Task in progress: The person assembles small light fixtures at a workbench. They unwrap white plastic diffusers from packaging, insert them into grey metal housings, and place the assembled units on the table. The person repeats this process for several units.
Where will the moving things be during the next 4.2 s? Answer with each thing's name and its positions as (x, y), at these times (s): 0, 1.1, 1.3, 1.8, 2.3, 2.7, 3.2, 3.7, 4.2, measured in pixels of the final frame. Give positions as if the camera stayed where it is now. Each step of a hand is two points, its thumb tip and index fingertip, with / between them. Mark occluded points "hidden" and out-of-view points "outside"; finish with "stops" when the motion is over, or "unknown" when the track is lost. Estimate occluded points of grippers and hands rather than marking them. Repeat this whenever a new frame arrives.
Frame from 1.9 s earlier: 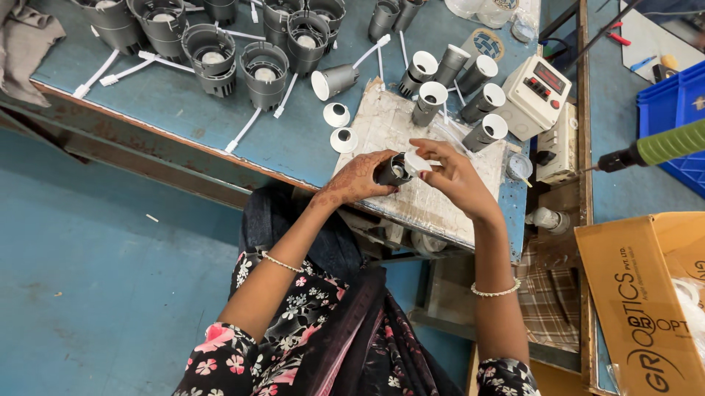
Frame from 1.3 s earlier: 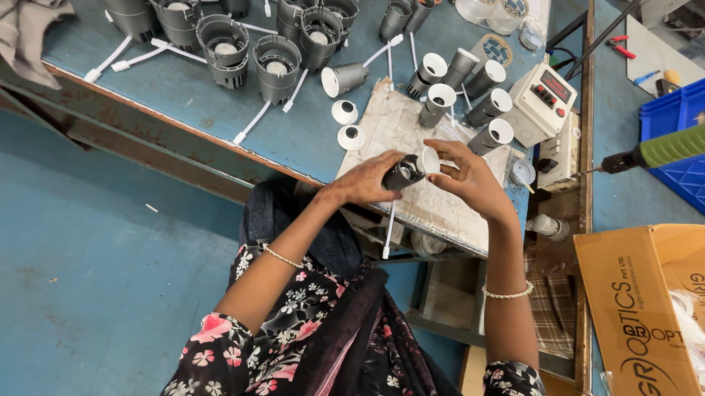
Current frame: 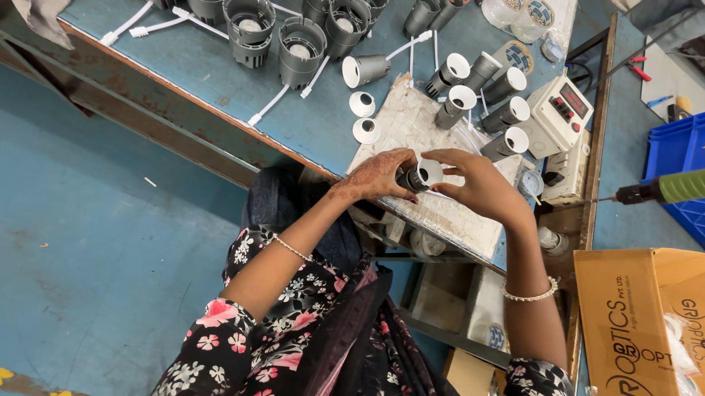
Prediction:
grey metal housing with white wire: (413, 178) (411, 180) (411, 175) (424, 172) (422, 175) (474, 160) stops
white plastic cone diffuser: (428, 173) (427, 176) (429, 169) (431, 156) (430, 159) (490, 150) stops
white plastic cone diffuser: (366, 131) (366, 131) (366, 131) (366, 131) (366, 131) (378, 153) hidden hidden hidden
left hand: (415, 205)/(412, 169) (415, 205)/(408, 171) (417, 200)/(409, 170) (420, 189)/(417, 170) (415, 188)/(421, 164) (393, 154)/(394, 133) (378, 147)/(377, 118) (377, 143)/(373, 118) (371, 150)/(367, 127)
right hand: (432, 189)/(423, 153) (425, 194)/(423, 159) (429, 186)/(430, 156) (429, 183)/(431, 158) (420, 183)/(432, 168) (469, 164)/(484, 158) (447, 7)/(469, 0) (431, 12)/(436, 18) (423, 13)/(437, 9)

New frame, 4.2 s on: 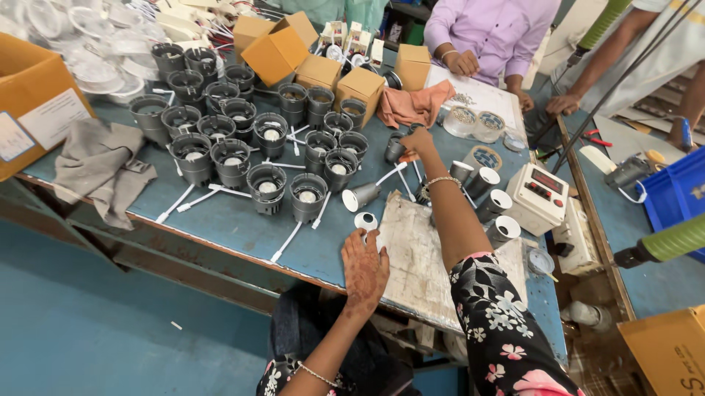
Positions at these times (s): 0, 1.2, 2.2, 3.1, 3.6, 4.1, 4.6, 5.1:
white plastic cone diffuser: hidden (369, 228) (454, 256) (475, 264) (448, 248) (443, 247) (445, 248) (452, 247)
grey metal housing with white wire: (395, 147) (422, 253) (433, 266) (428, 264) (427, 260) stops
grey metal housing with white wire: (413, 134) (413, 226) stops
left hand: (384, 250)/(375, 232) (381, 236)/(363, 220) (429, 269)/(412, 248) (431, 282)/(430, 250) (429, 280)/(428, 250) (435, 284)/(422, 243) stops
right hand: (400, 137)/(410, 131) (435, 241)/(431, 215) (460, 279)/(451, 241) (488, 272)/(475, 245) (453, 266)/(446, 233) (451, 264)/(441, 235) (454, 264)/(445, 237) (456, 266)/(448, 236)

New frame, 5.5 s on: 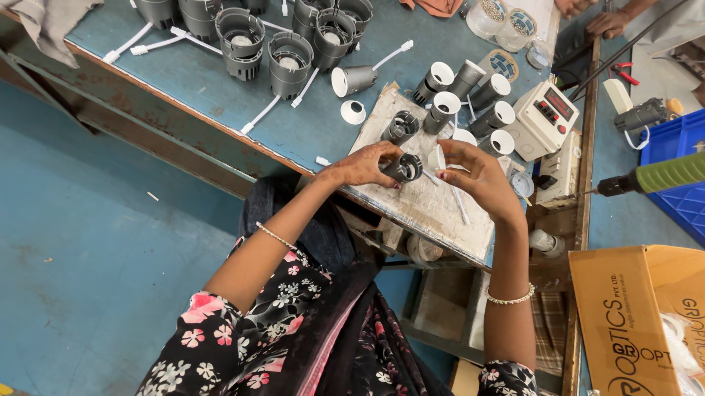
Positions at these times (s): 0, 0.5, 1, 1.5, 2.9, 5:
white plastic cone diffuser: (441, 158) (434, 164) (427, 167) (415, 172) (408, 177) (468, 142)
grey metal housing with white wire: (403, 168) (402, 175) (399, 176) (393, 177) (388, 179) (449, 155)
left hand: (397, 191)/(403, 159) (404, 194)/(405, 161) (396, 197)/(409, 161) (399, 198)/(404, 164) (396, 198)/(401, 162) (352, 128)/(355, 110)
right hand: (440, 177)/(438, 146) (435, 182)/(434, 148) (429, 186)/(426, 151) (420, 191)/(410, 154) (418, 187)/(394, 167) (445, 262)/(417, 252)

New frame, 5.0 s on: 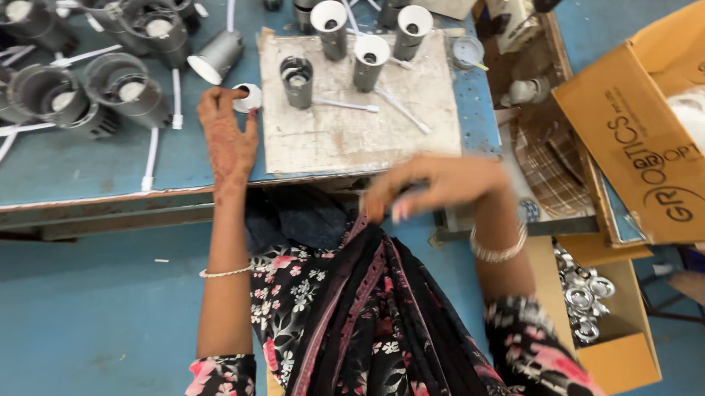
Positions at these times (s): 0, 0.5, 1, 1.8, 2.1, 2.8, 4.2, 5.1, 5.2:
white plastic cone diffuser: (247, 98) (235, 92) (225, 88) (233, 91) (242, 100) (253, 111) (242, 116) stops
right hand: (405, 211)/(379, 211) (365, 229)/(361, 222) outside (427, 126)/(417, 125) (409, 141)/(402, 141) (408, 142)/(401, 142) (405, 152)/(414, 139) stops

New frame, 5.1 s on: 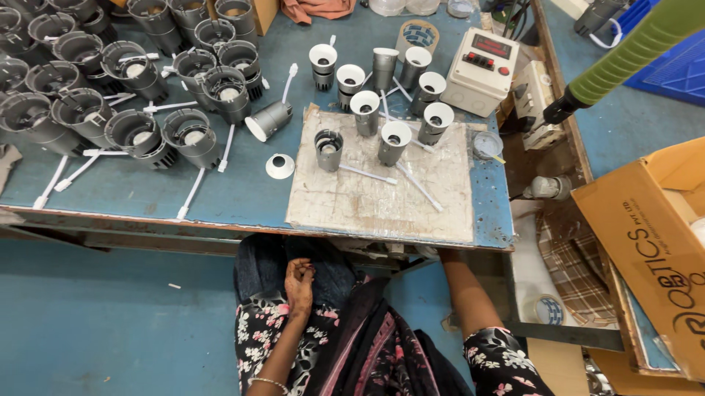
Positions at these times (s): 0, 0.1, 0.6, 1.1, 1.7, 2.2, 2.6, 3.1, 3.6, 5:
small clear plastic bag: hidden hidden hidden hidden (319, 307) (336, 309) (336, 309) (329, 306) (329, 306) (322, 316)
bunch of metal screwdriver bits: hidden hidden hidden hidden hidden hidden hidden hidden (402, 266) (467, 162)
left hand: (312, 267)/(308, 260) (315, 267)/(312, 262) (311, 268)/(307, 261) (310, 259)/(308, 253) (331, 322)/(330, 292) (343, 315)/(341, 306) (342, 314)/(341, 304) (336, 311)/(335, 302) (334, 313)/(336, 302) (330, 323)/(332, 308)
right hand: (424, 216)/(431, 206) (424, 213)/(430, 203) (424, 217)/(427, 208) (412, 232)/(413, 221) (329, 314)/(317, 288) (417, 225)/(422, 223) (418, 221)/(423, 221) (421, 214)/(426, 218) (407, 260)/(397, 255) (530, 188)/(482, 141)

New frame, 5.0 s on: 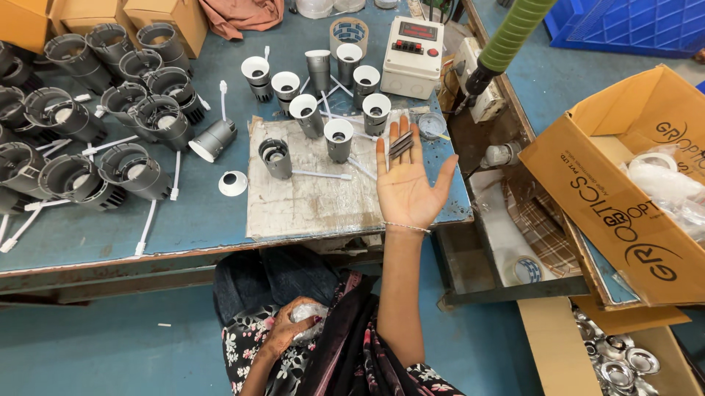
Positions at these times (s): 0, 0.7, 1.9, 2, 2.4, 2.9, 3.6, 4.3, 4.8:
left hand: (318, 322)/(317, 308) (318, 321)/(319, 308) (357, 218)/(354, 212) (366, 210)/(362, 203) (370, 209)/(365, 201) (368, 205)/(364, 197) (392, 214)/(386, 205) (397, 222)/(391, 212) (396, 238)/(390, 228)
right hand: (459, 157)/(412, 122) (339, 212)/(337, 242) (365, 233)/(369, 221) (378, 217)/(382, 202) (382, 207)/(392, 186) (393, 207)/(393, 191) (387, 204)/(385, 190) (377, 204)/(375, 191) (392, 215)/(396, 204)

